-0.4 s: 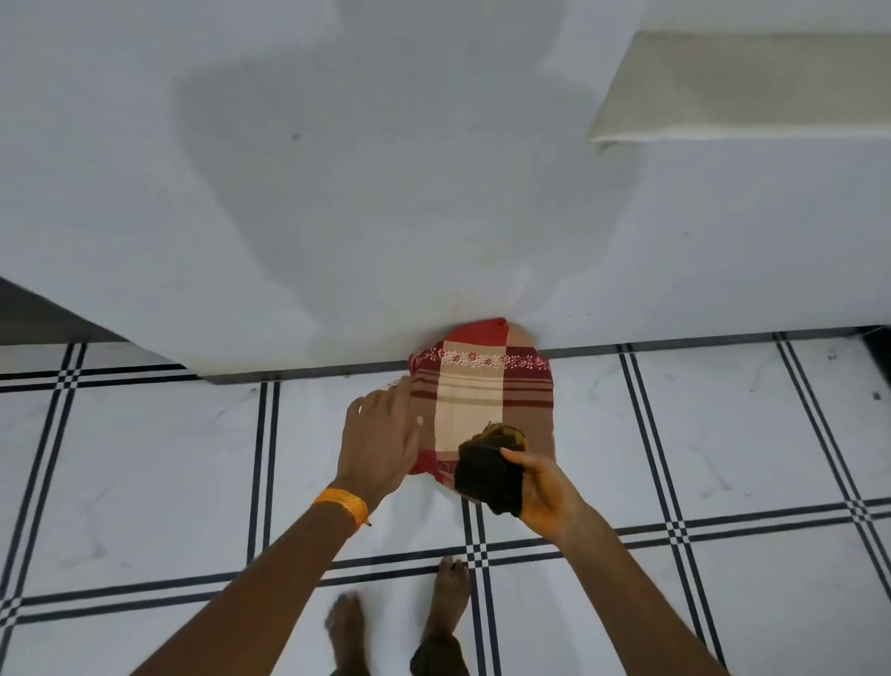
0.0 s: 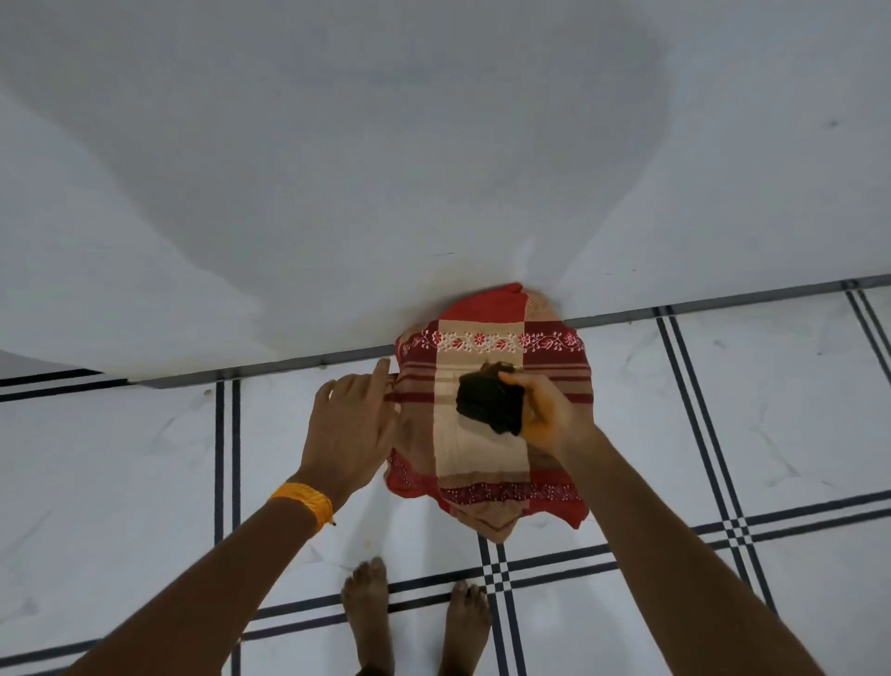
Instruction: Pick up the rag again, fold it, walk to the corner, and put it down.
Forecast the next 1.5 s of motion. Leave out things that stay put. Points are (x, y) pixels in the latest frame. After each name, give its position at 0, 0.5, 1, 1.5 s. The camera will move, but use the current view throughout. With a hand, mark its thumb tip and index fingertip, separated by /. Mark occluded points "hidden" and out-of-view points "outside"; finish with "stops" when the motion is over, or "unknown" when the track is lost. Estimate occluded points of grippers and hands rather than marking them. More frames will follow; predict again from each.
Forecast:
folded dark olive rag: (490, 399) (481, 395) (475, 423) (478, 429)
left hand: (396, 405)/(381, 370) (408, 400)/(396, 386) (422, 397)/(409, 381) (408, 425)/(394, 396)
right hand: (496, 382)/(490, 377) (486, 402)/(485, 399) (471, 456)/(475, 460) (476, 462)/(494, 454)

